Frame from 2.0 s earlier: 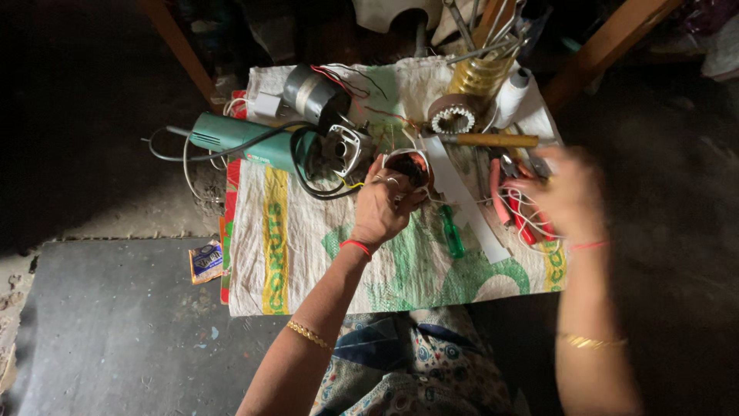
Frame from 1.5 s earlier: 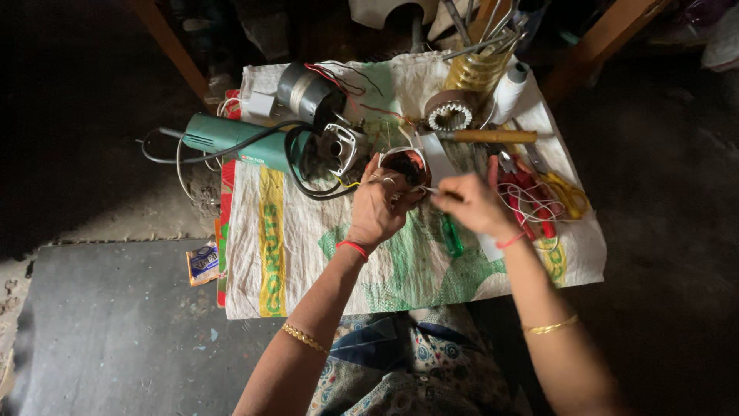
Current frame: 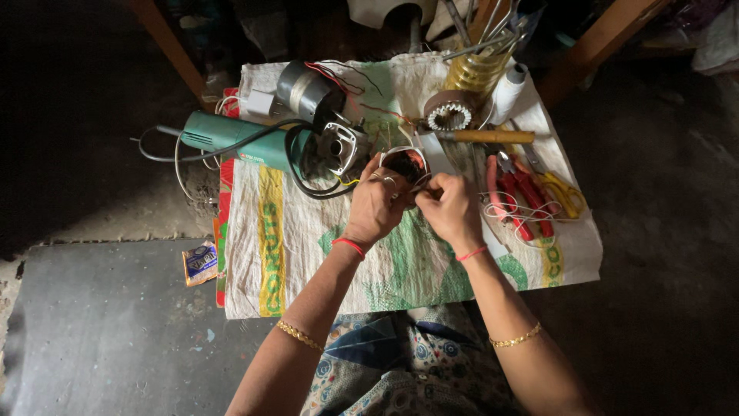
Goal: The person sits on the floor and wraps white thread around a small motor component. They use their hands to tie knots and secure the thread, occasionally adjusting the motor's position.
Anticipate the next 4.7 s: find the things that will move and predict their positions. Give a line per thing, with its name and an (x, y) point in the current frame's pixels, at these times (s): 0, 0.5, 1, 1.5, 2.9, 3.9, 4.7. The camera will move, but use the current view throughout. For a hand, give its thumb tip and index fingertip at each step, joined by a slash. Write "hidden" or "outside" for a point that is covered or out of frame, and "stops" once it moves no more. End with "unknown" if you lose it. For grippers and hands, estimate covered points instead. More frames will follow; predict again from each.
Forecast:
length of white thread: (516, 211) (516, 213) (516, 211) (531, 217) (536, 219) (544, 211) (531, 217)
left hand: (410, 198)/(411, 189) (416, 201)/(410, 192) (413, 197)/(412, 190) (420, 202)/(412, 196) (420, 202)/(412, 192) (423, 200)/(409, 177) (398, 215)/(399, 203)
right hand: (423, 195)/(428, 198) (425, 182)/(427, 182) (421, 197)/(427, 200) (442, 188)/(447, 192) (421, 182)/(427, 184) (427, 141)/(435, 160) (400, 151)/(412, 166)

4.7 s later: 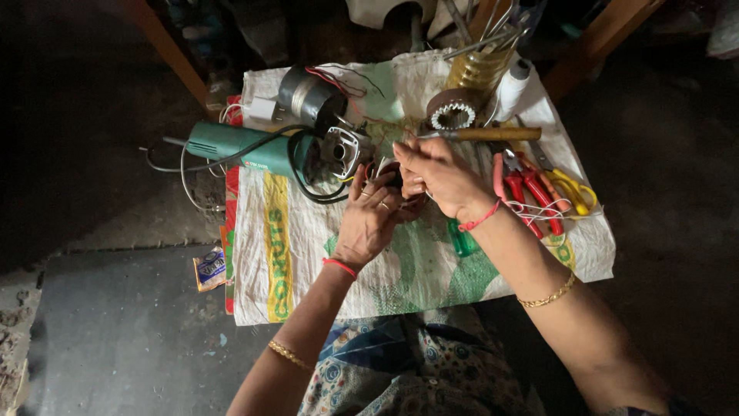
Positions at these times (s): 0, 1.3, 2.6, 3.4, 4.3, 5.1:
small motor stator with copper windings: (394, 179) (401, 191) (407, 187) (402, 178) (407, 180) (408, 177)
length of white thread: (533, 213) (533, 209) (546, 188) (545, 203) (524, 210) (521, 204)
left hand: (399, 215)/(400, 203) (412, 236)/(385, 173) (409, 212)/(411, 206) (403, 218)/(408, 197) (404, 213)/(403, 185) (396, 215)/(406, 200)
right hand: (398, 150)/(411, 166) (413, 155)/(418, 170) (401, 129)/(417, 146) (422, 210)/(418, 200) (429, 224)/(424, 213) (431, 214)/(426, 205)

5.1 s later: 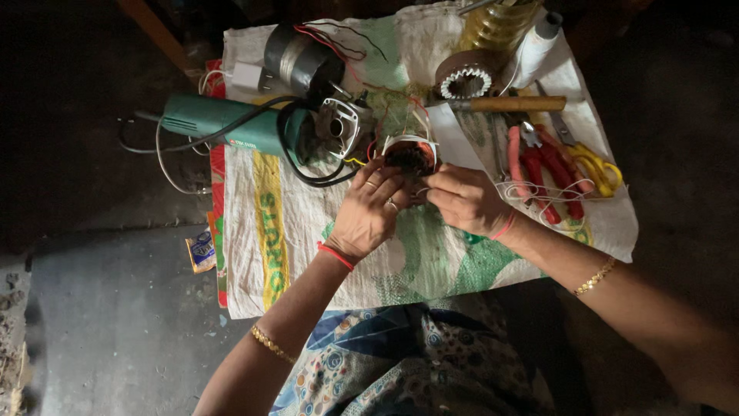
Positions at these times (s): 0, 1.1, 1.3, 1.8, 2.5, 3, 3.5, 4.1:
length of white thread: (538, 193) (541, 203) (537, 192) (536, 192) (565, 200) (565, 211) (553, 206) (555, 201)
left hand: (396, 204)/(408, 187) (401, 204)/(408, 192) (402, 203)/(413, 187) (404, 202)/(415, 196) (413, 198)/(406, 190) (411, 197)/(408, 182) (414, 201)/(411, 186) (407, 201)/(415, 181)
right hand: (436, 203)/(430, 193) (436, 175)/(437, 170) (434, 169)/(442, 166) (434, 165)/(432, 164) (420, 190)/(423, 190) (431, 212)/(436, 209) (443, 192)/(427, 180) (435, 207)/(438, 201)

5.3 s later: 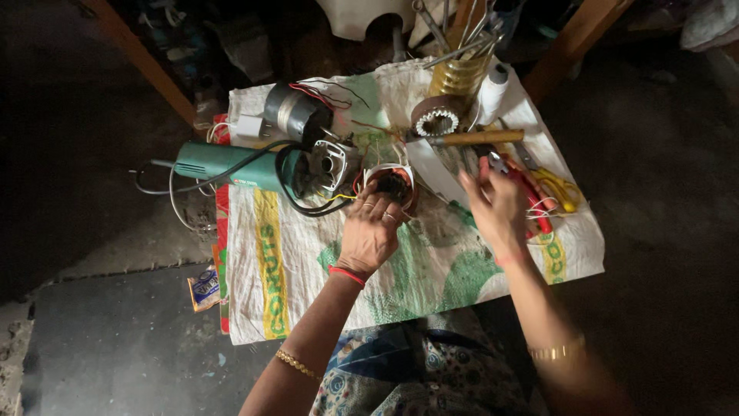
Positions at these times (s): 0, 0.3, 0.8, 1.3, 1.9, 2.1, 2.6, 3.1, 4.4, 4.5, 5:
length of white thread: (538, 209) (538, 209) (538, 209) (538, 209) (538, 209) (538, 209) (538, 209) (538, 209) (520, 215) stops
right hand: (462, 179)/(469, 190) (408, 163)/(408, 159) (401, 171)/(410, 174) (402, 173)/(410, 176) (390, 175)/(369, 162) (397, 185)/(371, 169) (389, 187)/(366, 169) (390, 190)/(372, 174) (431, 220)/(432, 210) (428, 219)/(427, 206) (409, 276)/(416, 280)

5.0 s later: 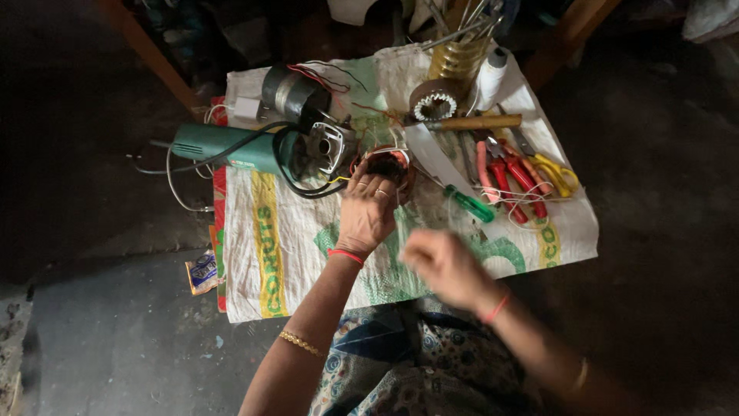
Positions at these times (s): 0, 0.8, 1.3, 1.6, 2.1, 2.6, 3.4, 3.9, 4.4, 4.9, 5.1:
length of white thread: (512, 198) (478, 227) (459, 200) (441, 199) (470, 203) (494, 196) (450, 212) (446, 206) (433, 186) (428, 185) (427, 185)
left hand: (391, 198)/(391, 190) (393, 193)/(392, 191) (389, 199)/(391, 190) (390, 197)/(390, 191) (391, 193)/(389, 188) (392, 197)/(392, 192) (389, 195)/(387, 191) (390, 186)/(386, 184) (375, 167)/(373, 160) stops
right hand: (403, 258)/(409, 263) (489, 200)/(491, 199) (472, 164)/(467, 165) (474, 154)/(467, 155) (535, 176)/(556, 165) (443, 225)/(428, 224) (484, 191)/(474, 196) (442, 207)/(440, 196) (432, 183)/(431, 178) (424, 183)/(422, 177) (425, 181)/(423, 176)

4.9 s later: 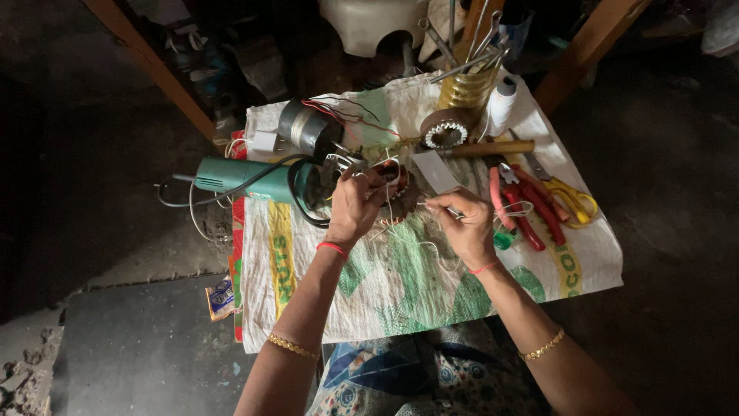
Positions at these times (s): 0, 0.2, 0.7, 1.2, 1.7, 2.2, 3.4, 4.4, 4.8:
length of white thread: (434, 210) (433, 210) (431, 211) (432, 212) (430, 214) (430, 215) (434, 234) (447, 230) (452, 229)
left hand: (384, 192)/(382, 184) (386, 190)/(382, 186) (386, 191)/(383, 178) (390, 190)/(381, 183) (387, 181)/(384, 179) (393, 187)/(384, 179) (407, 222)/(401, 218) stops
right hand: (432, 207)/(429, 202) (432, 205)/(430, 200) (431, 204)/(430, 201) (430, 205)/(428, 198) (430, 209)/(427, 203) (430, 214)/(424, 208) (424, 233)/(417, 226) (422, 236)/(424, 237) (419, 233)/(428, 241)

